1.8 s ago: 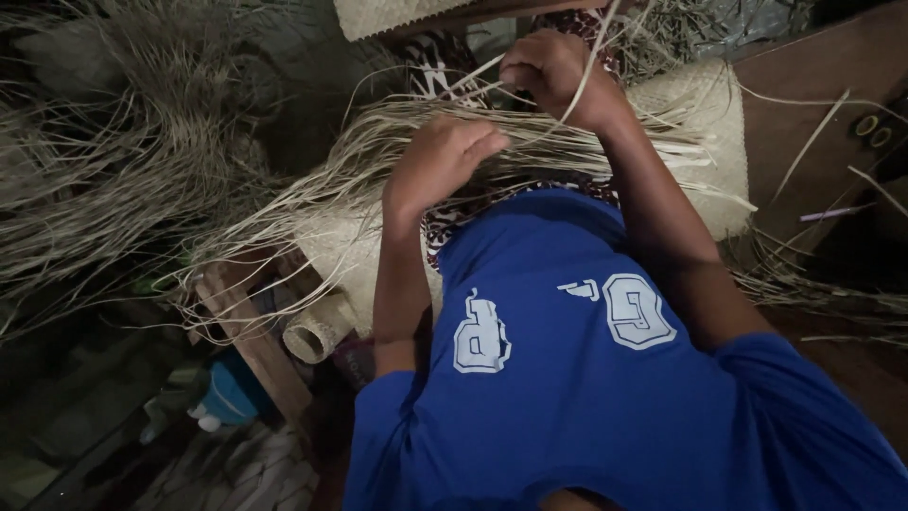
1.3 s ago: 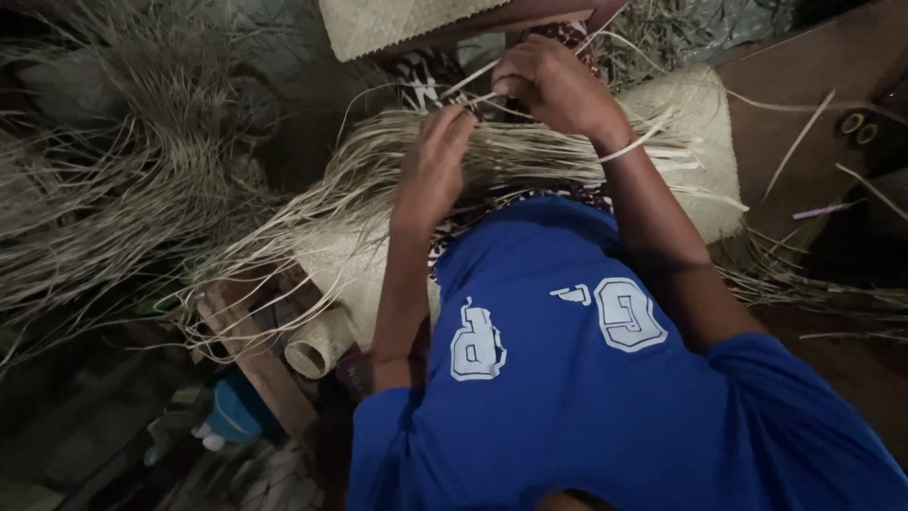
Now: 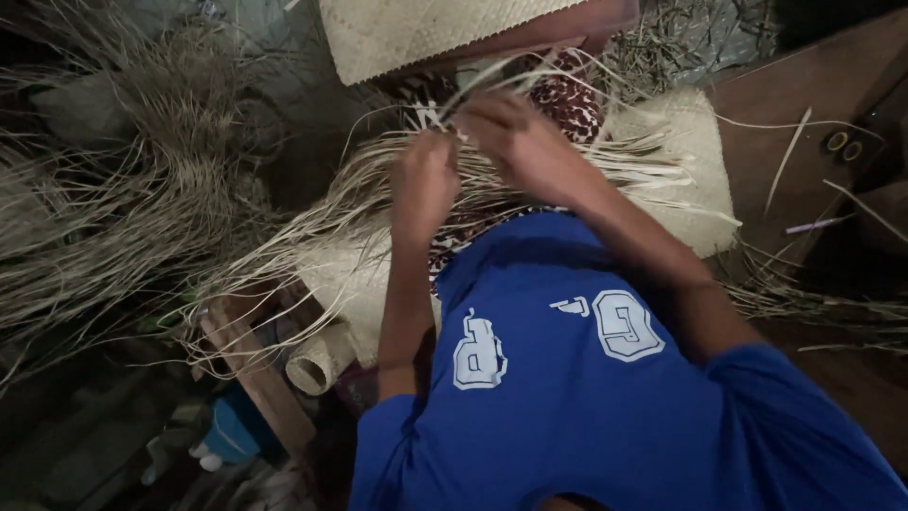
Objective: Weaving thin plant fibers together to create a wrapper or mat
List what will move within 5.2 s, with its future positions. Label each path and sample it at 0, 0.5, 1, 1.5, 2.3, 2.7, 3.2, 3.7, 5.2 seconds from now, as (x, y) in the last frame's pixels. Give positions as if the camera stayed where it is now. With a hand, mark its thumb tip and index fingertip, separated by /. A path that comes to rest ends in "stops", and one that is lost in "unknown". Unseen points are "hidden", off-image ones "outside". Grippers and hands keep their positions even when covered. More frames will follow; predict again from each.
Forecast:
long pale plant fiber strip: (468, 92) (472, 104) (469, 118) (454, 141) (497, 81) (491, 115) (473, 153) (468, 152) (463, 171)
left hand: (448, 147)/(450, 156) (451, 157)/(448, 167) (461, 156)/(461, 165) (432, 151)/(438, 146) (458, 140)/(451, 122) (487, 127)/(493, 139) (447, 234)/(452, 227) (464, 165)/(463, 160) (449, 164)/(454, 166)
right hand: (475, 139)/(462, 126) (463, 138)/(471, 144) (505, 132)/(477, 121) (465, 148)/(441, 127) (528, 95)/(507, 92) (507, 110)/(488, 115) (515, 91)/(503, 97) (478, 154)/(468, 152) (450, 139)/(441, 134)

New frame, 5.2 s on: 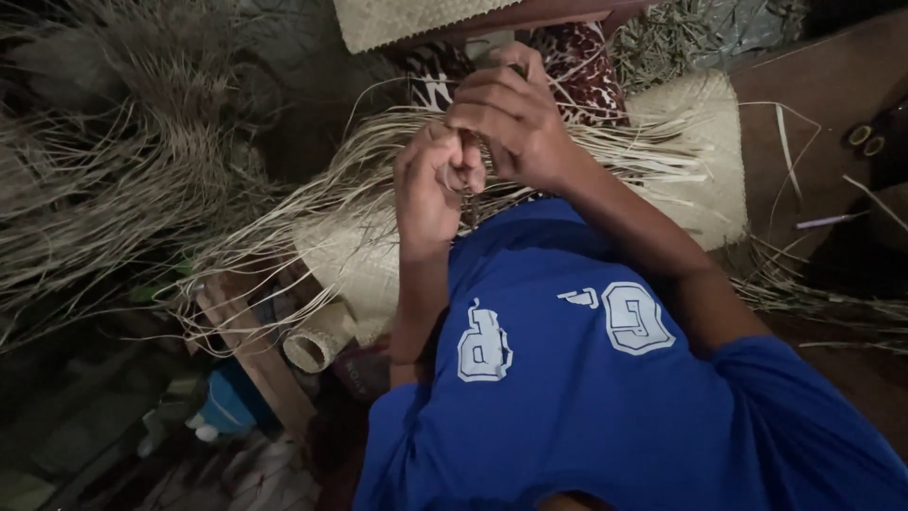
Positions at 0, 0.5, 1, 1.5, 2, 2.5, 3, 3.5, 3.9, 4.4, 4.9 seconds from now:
long pale plant fiber strip: (465, 156) (474, 178) (472, 118) (447, 158) (453, 109) (448, 108) (401, 149) (426, 98) (424, 96) (333, 140) (429, 119)
left hand: (451, 149)/(456, 151) (416, 123)/(485, 155) (473, 136)/(470, 147) (450, 238)/(447, 261) (435, 118)/(435, 106) (443, 131)/(446, 144) (347, 238)/(355, 246) (411, 96)/(420, 113) (411, 160)/(412, 182) (353, 188)/(356, 175) (427, 126)/(425, 123)
right hand: (452, 121)/(443, 117) (505, 77)/(474, 82) (483, 70)/(465, 81) (522, 48)/(498, 10) (459, 115)/(457, 99) (480, 89)/(460, 99) (494, 20)/(490, 9) (437, 78)/(417, 71) (464, 43)/(443, 44) outside (466, 102)/(432, 107)

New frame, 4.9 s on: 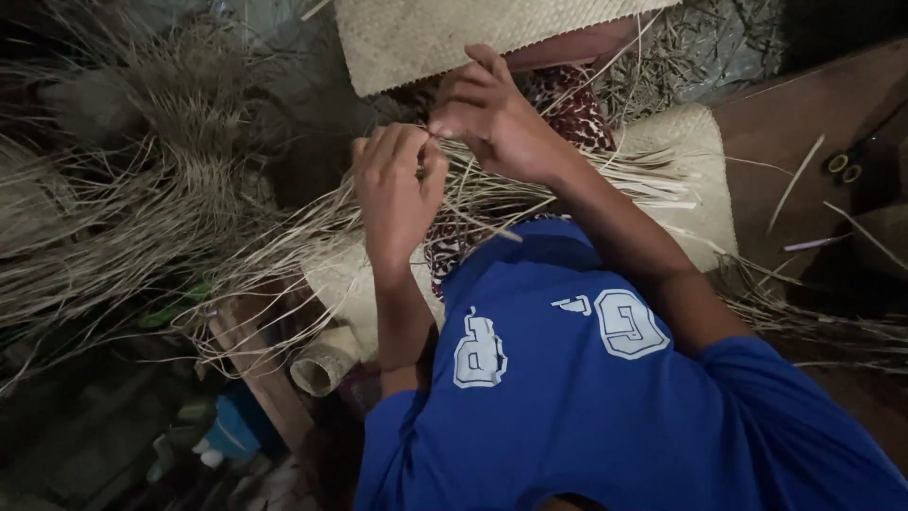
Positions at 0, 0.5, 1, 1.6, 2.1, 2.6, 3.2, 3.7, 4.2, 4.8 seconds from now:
long pale plant fiber strip: (433, 142) (434, 110) (479, 182) (438, 219) (408, 242) (283, 192) (399, 151) (469, 128) (492, 122) (526, 161)
left hand: (432, 148)/(429, 145) (361, 171)/(382, 186) (455, 104)/(451, 96) (428, 117)/(417, 107) (405, 137)/(398, 134) (481, 189)/(481, 168) (403, 138)/(409, 136) (471, 124)/(475, 120) (504, 134)/(504, 133) (530, 186)/(536, 193)
right hand: (468, 127)/(436, 131) (477, 75)/(479, 81) (457, 92)/(452, 100) (476, 94)/(462, 50) (457, 110)/(457, 118) (487, 96)/(480, 95) unknown

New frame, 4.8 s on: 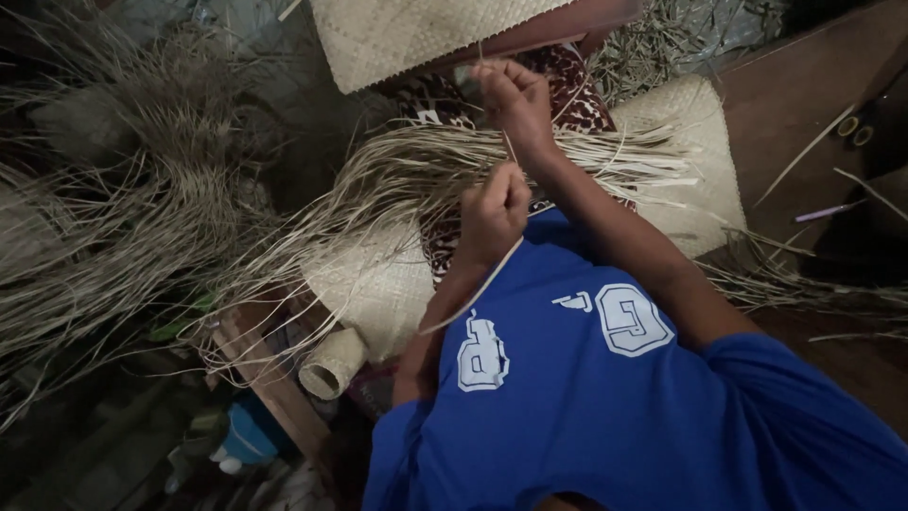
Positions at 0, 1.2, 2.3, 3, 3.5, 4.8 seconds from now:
long pale plant fiber strip: (511, 153) (492, 166) (459, 160) (474, 168) (451, 144) (470, 130)
left hand: (517, 179)/(523, 186) (500, 209)/(505, 210) (454, 175)/(462, 177) (465, 214)/(474, 215) (448, 154)/(453, 147) (478, 147)/(482, 148)
right hand: (483, 75)/(472, 78) (474, 94)/(460, 108) (459, 136)/(451, 141) (500, 71)/(476, 87) (453, 147)/(446, 135) (475, 119)/(463, 121)

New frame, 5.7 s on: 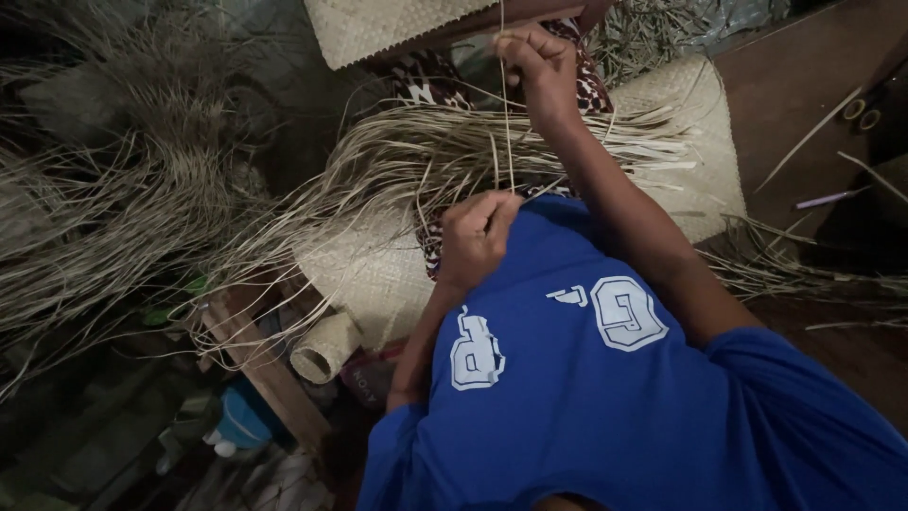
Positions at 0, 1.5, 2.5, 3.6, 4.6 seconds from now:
long pale plant fiber strip: (509, 156) (487, 130) (512, 159) (455, 179) (447, 145)
left hand: (512, 203)/(520, 204) (479, 155)/(482, 143) (505, 207)/(513, 200) (435, 183)/(446, 188) (440, 174)/(447, 169)
right hand: (506, 44)/(493, 44) (495, 132)/(485, 130) (521, 95)/(505, 104) (451, 161)/(431, 155) (498, 115)/(448, 99)

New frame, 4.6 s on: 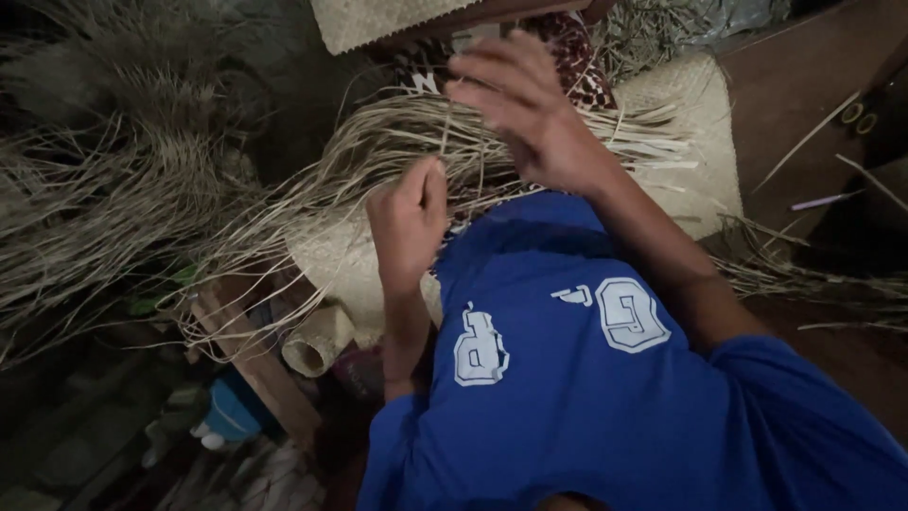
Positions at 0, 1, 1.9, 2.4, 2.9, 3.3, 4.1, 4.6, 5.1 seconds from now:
long pale plant fiber strip: (444, 142) (460, 143) (481, 104) (465, 132) (463, 160) (436, 160) (461, 137) (448, 127) (444, 94)
left hand: (437, 171)/(444, 167) (414, 229)/(424, 239) (437, 171)/(414, 138) (450, 162)/(455, 159) (434, 229)/(436, 229) (424, 171)/(429, 157) (424, 194)/(430, 194) (434, 136)/(435, 125) (380, 145)/(391, 135)
right hand: (496, 112)/(446, 95) (529, 42)/(511, 29) (491, 73)/(473, 73) (501, 70)/(479, 69) (523, 59)/(504, 53) (442, 137)/(431, 130) (535, 52)/(529, 24) (459, 132)/(454, 129) (524, 55)/(496, 38)

